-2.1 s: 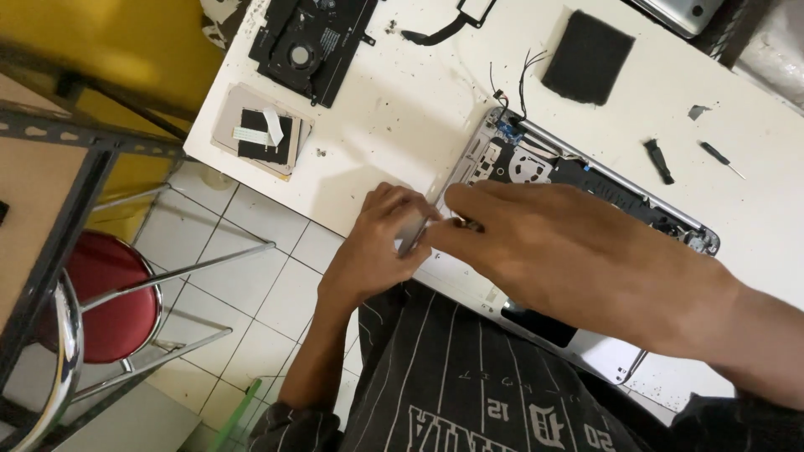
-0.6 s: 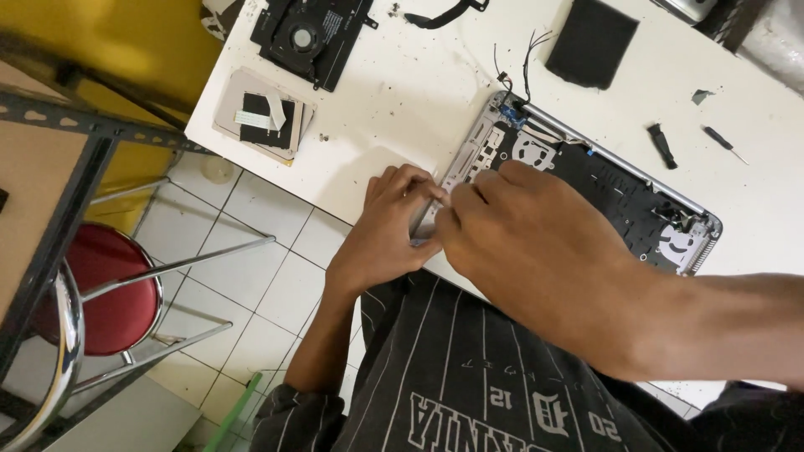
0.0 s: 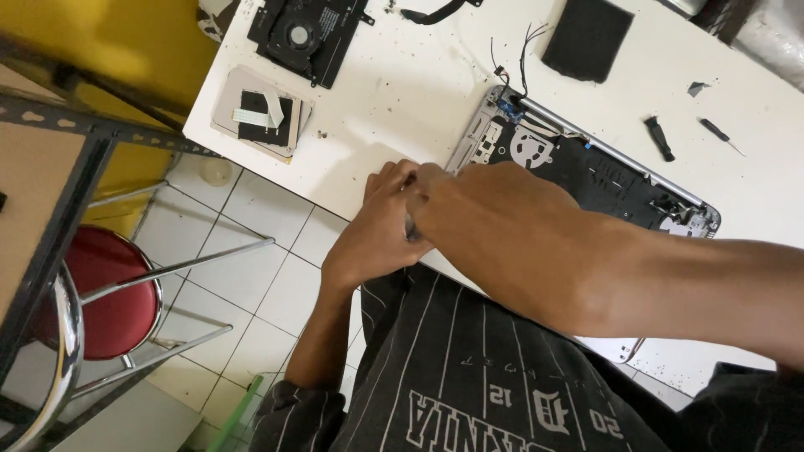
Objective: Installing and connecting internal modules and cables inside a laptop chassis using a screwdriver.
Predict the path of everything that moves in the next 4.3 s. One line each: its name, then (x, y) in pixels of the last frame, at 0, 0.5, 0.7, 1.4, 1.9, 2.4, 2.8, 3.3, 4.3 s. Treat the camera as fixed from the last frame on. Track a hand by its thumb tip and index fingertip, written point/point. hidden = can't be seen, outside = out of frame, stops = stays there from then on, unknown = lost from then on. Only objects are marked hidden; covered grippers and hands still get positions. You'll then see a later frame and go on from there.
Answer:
yellow and black screwdriver: hidden hidden hidden hidden hidden hidden hidden (670, 215) (600, 211)
left hand: (444, 233)/(442, 207) (446, 226)/(451, 190) (436, 213)/(440, 210) (449, 210)/(475, 211) (438, 207)/(448, 218) (443, 211)/(460, 207) (444, 204)/(441, 202) (466, 215)/(467, 210) (475, 195)/(471, 185)
right hand: (500, 234)/(456, 220) (484, 237)/(474, 257) (468, 223)/(438, 206) (510, 221)/(496, 227) (524, 244)/(476, 223) (504, 242)/(503, 279) (537, 218)/(525, 242) (684, 239)/(665, 199) (616, 233)/(608, 208)

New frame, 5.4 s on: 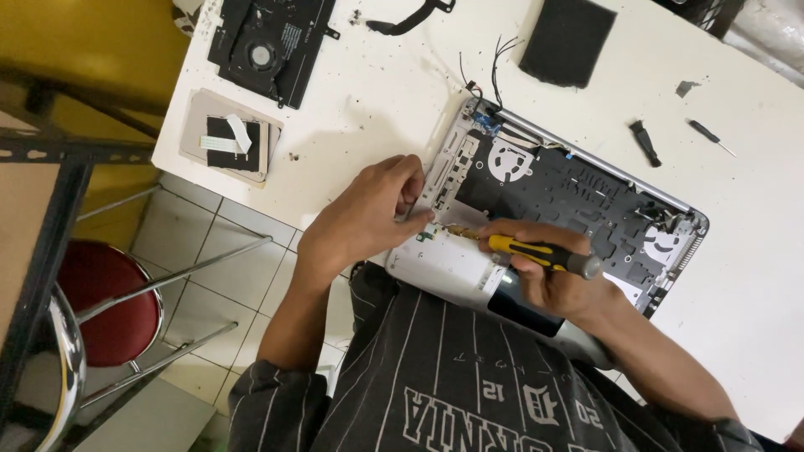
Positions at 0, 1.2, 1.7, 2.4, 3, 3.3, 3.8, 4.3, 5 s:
yellow and black screwdriver: (505, 244) hidden (451, 236) outside outside (790, 303) (758, 309) (740, 305) (705, 305)
left hand: (427, 218)/(417, 202) (424, 218)/(415, 208) (417, 220)/(415, 213) (450, 236)/(438, 220) (450, 236)/(447, 209) (453, 205)/(450, 194) (450, 236)/(450, 207) (440, 208)/(452, 206) (614, 197)/(619, 188)
right hand: (508, 258)/(514, 228) (499, 269)/(496, 275) (511, 266)/(508, 291) (793, 304)/outside outside (761, 314)/(759, 298) (749, 297)/(732, 311) (734, 290)/(730, 298) (698, 299)/(711, 303)

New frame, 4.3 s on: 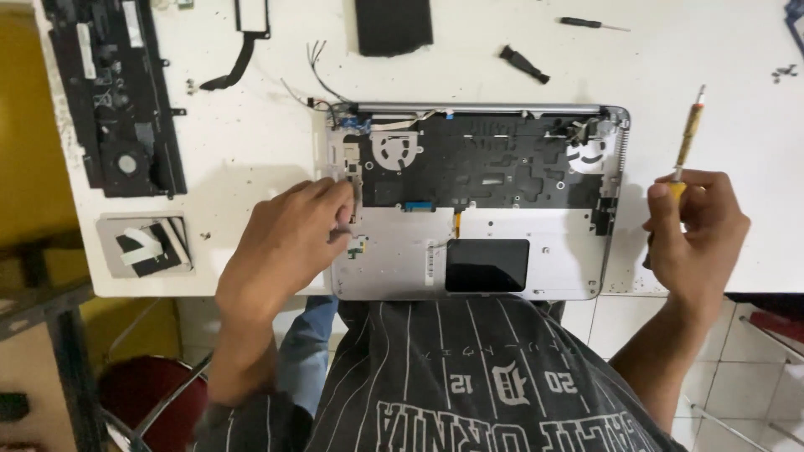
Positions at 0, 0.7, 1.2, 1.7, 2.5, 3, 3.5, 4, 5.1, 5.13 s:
yellow and black screwdriver: (676, 191) (639, 202) (646, 200) (635, 204) stops
small black brush: (524, 64) (524, 64) (539, 78) (598, 174) (474, 201) hidden hidden hidden hidden hidden
left hand: (332, 231)/(336, 226) (476, 151)/(474, 141) (484, 71)/(520, 66) (598, 170)/(599, 155) (468, 206)/(469, 198) (401, 132)/(399, 123) (377, 164)/(369, 150) (354, 165)/(339, 167) (319, 168)/(307, 186) (318, 168)/(308, 186)
right hand: (660, 180)/(666, 186) (638, 200)/(654, 197) (648, 198)/(664, 195) (638, 202)/(663, 155) (500, 195)/(492, 192) (402, 272)/(401, 274) (395, 224)/(399, 231) (383, 258)/(401, 266) (338, 278)/(342, 275) (336, 260)/(342, 259)

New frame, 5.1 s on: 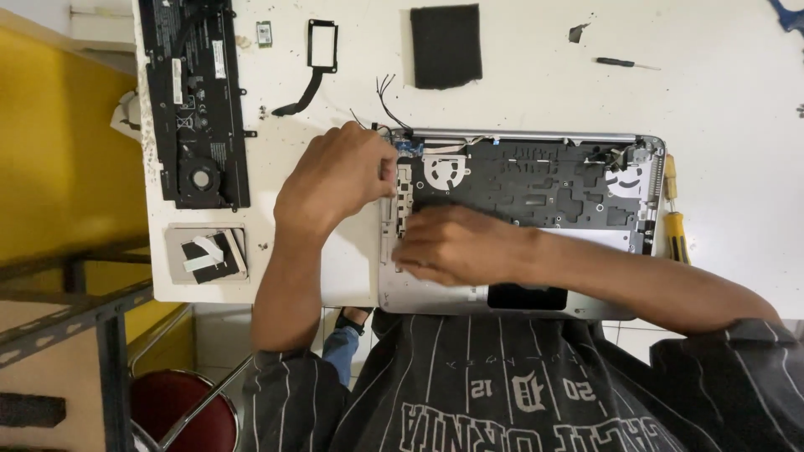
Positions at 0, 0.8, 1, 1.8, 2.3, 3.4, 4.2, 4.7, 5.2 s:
left hand: (383, 181)/(376, 196) (375, 176)/(371, 197) (378, 183)/(375, 197) (371, 177)/(379, 183) (394, 134)/(374, 167) (414, 123)/(381, 137) (415, 122)/(378, 139) (411, 123)/(372, 144) (418, 127)/(380, 145)
right hand: (401, 265)/(404, 264) (390, 228)/(403, 233) (385, 271)/(404, 266) (394, 232)/(393, 229) (386, 222)/(392, 219) (394, 292)/(399, 287) (386, 269)/(378, 263) (377, 288)/(392, 294) (413, 336)/(413, 328)

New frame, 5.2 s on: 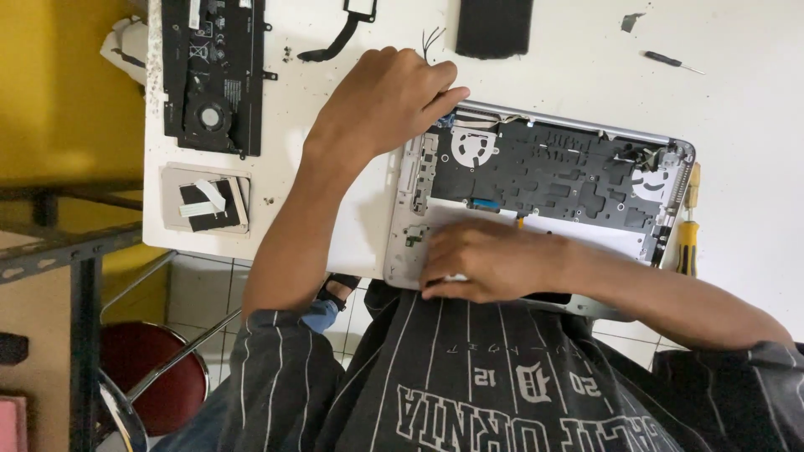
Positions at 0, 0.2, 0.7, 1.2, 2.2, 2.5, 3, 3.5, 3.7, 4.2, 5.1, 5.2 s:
small black brush: hidden hidden hidden hidden hidden hidden (475, 109) (489, 119) (503, 106) (529, 74) (528, 81) (528, 82)
left hand: (460, 88)/(415, 102) (462, 87)/(415, 105) (461, 90)/(422, 106) (449, 101)/(437, 101) (437, 78)/(421, 80) (431, 78)/(403, 80) (437, 62)/(395, 78) (435, 78)/(429, 85) (441, 74)/(429, 79) (463, 105)/(445, 89) (470, 113)/(454, 91) (463, 113)/(453, 90)
right hand: (428, 306)/(426, 298) (420, 202)/(420, 191) (414, 240)/(428, 239) (423, 198)/(431, 201) (442, 116)/(437, 117) (434, 116)/(431, 115) (447, 112)/(450, 103) (460, 126)/(458, 124) (467, 117)/(464, 109) (512, 78)/(507, 65) (498, 105)/(500, 104) (509, 83)/(509, 76)

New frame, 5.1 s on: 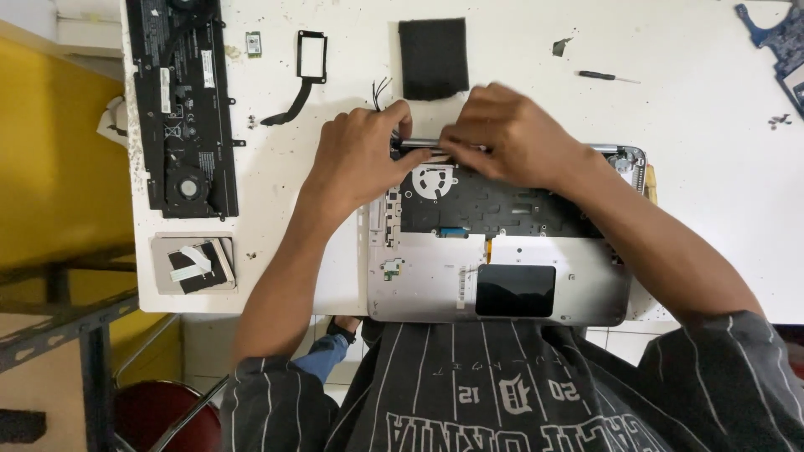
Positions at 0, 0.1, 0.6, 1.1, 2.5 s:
left hand: (421, 156)/(403, 139) (414, 157)/(402, 138) (416, 154)/(400, 139) (407, 158)/(401, 144) (500, 243)/(494, 238)
right hand: (441, 148)/(444, 146) (446, 129)/(446, 122) (440, 138)/(440, 125) (435, 139)/(434, 132) (507, 311)/(499, 302)

